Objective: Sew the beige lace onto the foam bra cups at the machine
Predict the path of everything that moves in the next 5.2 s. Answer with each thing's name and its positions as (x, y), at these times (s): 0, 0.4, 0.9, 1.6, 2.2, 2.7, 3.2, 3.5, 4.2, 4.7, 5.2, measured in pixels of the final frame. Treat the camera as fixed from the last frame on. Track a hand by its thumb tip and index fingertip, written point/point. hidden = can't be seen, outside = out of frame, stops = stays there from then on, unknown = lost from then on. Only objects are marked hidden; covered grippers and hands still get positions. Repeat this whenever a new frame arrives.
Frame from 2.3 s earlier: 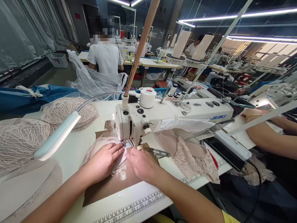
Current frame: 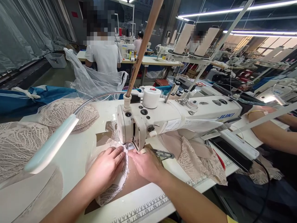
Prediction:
foam bra cup with beige lace: (108, 172) (114, 175) (111, 170) (108, 155) (107, 151) (106, 153) (105, 151) (104, 151) (101, 152) (99, 152) (97, 149)
left hand: (123, 160)/(126, 154) (123, 164)/(127, 156) (118, 161)/(127, 153) (121, 158)/(128, 152) (120, 155)/(125, 150) (118, 184)/(120, 189) (122, 165)/(129, 158) (125, 163)/(130, 158) (124, 162)/(128, 158) (123, 166)/(129, 162) (120, 160)/(126, 157)

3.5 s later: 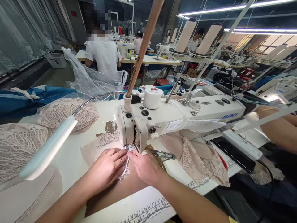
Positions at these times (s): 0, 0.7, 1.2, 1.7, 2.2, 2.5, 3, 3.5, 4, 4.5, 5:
foam bra cup with beige lace: (104, 152) (101, 153) (99, 153) (98, 150) (95, 147) (93, 143) (89, 146) stops
foam bra cup with beige lace: (28, 198) (28, 198) (28, 198) (28, 198) (28, 198) (28, 198) (25, 205) (121, 199) (121, 186) (121, 182) (119, 184)
left hand: (125, 164)/(131, 159) (125, 163)/(129, 160) (123, 167)/(130, 163) (120, 162)/(126, 158) (116, 152)/(121, 147) (109, 147)/(114, 141) (9, 190)/outside (113, 196)/(117, 164) (124, 164)/(118, 165) (119, 155)/(118, 156) (125, 167)/(127, 160)
right hand: (136, 159)/(129, 156) (135, 161)/(129, 159) (135, 161)/(128, 159) (135, 160)/(127, 156) (133, 159)/(126, 156) (133, 160)/(127, 157) (134, 159)/(127, 158) (136, 161)/(133, 166) (131, 171)/(135, 174) (131, 170)/(131, 163) (131, 167)/(129, 160)

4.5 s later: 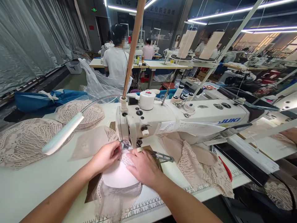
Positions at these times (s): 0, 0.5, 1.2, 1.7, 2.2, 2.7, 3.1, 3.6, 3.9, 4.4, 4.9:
foam bra cup with beige lace: (120, 178) (118, 181) (113, 176) (108, 175) (105, 169) (105, 169) (105, 169) (110, 164) (110, 160) (111, 156) (111, 153)
left hand: (119, 152)/(118, 153) (123, 163)/(126, 157) (119, 155)/(123, 157) (123, 162)/(127, 159) (119, 157)/(127, 154) (120, 161)/(130, 155) (119, 160)/(128, 155) (121, 158)/(128, 156) (121, 155)/(128, 152) (120, 155)/(124, 152) (118, 159)/(127, 154)
right hand: (128, 167)/(129, 160) (129, 164)/(128, 158) (131, 159)/(128, 154) (134, 161)/(131, 163) (134, 157)/(128, 154) (134, 158)/(128, 155) (134, 157)/(128, 153) (134, 156)/(127, 153) (133, 155)/(128, 155) (133, 157)/(127, 156) (134, 158)/(128, 155)

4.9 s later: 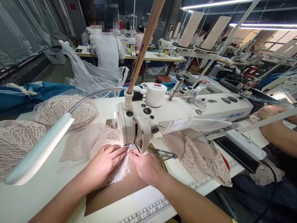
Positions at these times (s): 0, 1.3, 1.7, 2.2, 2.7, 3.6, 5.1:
foam bra cup with beige lace: (109, 154) (108, 151) (108, 149) (106, 146) (105, 146) (107, 163) (96, 148)
left hand: (119, 162)/(128, 155) (125, 163)/(128, 158) (123, 160)/(128, 158) (121, 156)/(126, 157) (122, 155)/(123, 153) (125, 167)/(130, 156) (118, 152)/(121, 148)
right hand: (136, 158)/(129, 156) (138, 170)/(133, 171) (139, 165)/(134, 166) (138, 156)/(128, 149) (136, 157)/(128, 152) (136, 160)/(134, 161) (133, 159)/(127, 153)

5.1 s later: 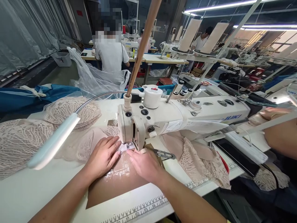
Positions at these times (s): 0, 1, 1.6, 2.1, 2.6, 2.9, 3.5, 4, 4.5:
foam bra cup with beige lace: (74, 146) (74, 146) (74, 146) (74, 146) (74, 146) (74, 146) (74, 146) (84, 161) (85, 177)
foam bra cup with beige lace: (97, 146) (114, 186) (115, 200) (115, 206) (123, 204) (123, 207) (123, 212) (137, 195) (140, 190)
dark metal thread snips: (164, 154) (156, 152) (135, 167) (128, 171) (136, 166) (130, 171) (134, 177) (134, 172) (134, 181)
left hand: (119, 151)/(121, 147) (120, 163)/(119, 145) (122, 171)/(125, 170) (125, 175)/(108, 181) (114, 183)/(120, 174) (105, 178)/(110, 163) (116, 183)/(114, 187) (97, 149)/(95, 136) (98, 153)/(94, 156)
right hand: (132, 158)/(126, 152) (159, 155)/(154, 153) (129, 170)/(124, 163) (124, 171)/(120, 172) (130, 173)/(130, 172) (124, 177)/(126, 178) (131, 183)/(129, 185) (142, 171)/(131, 168) (142, 182)/(135, 182)

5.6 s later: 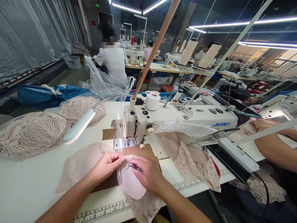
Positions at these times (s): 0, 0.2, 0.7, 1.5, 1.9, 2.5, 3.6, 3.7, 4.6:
foam bra cup with beige lace: (136, 185) (135, 183) (134, 184) (126, 182) (115, 187) stops
dark metal thread snips: (135, 167) (135, 162) (132, 160) (135, 163) (137, 164) (127, 163) (127, 163) (126, 164) (129, 162)
left hand: (128, 158)/(126, 166) (128, 160)/(131, 162) (127, 160)/(132, 164) (121, 156)/(121, 162) (119, 159)/(117, 167) (119, 159)/(116, 170) (121, 161)/(120, 171) stops
right hand: (134, 169)/(130, 167) (135, 164)/(130, 155) (133, 163)/(130, 154) (132, 165)/(129, 150) (130, 166)/(128, 154) (132, 165)/(125, 156) (132, 166)/(126, 156) (131, 168)/(125, 157) (132, 164)/(127, 154)

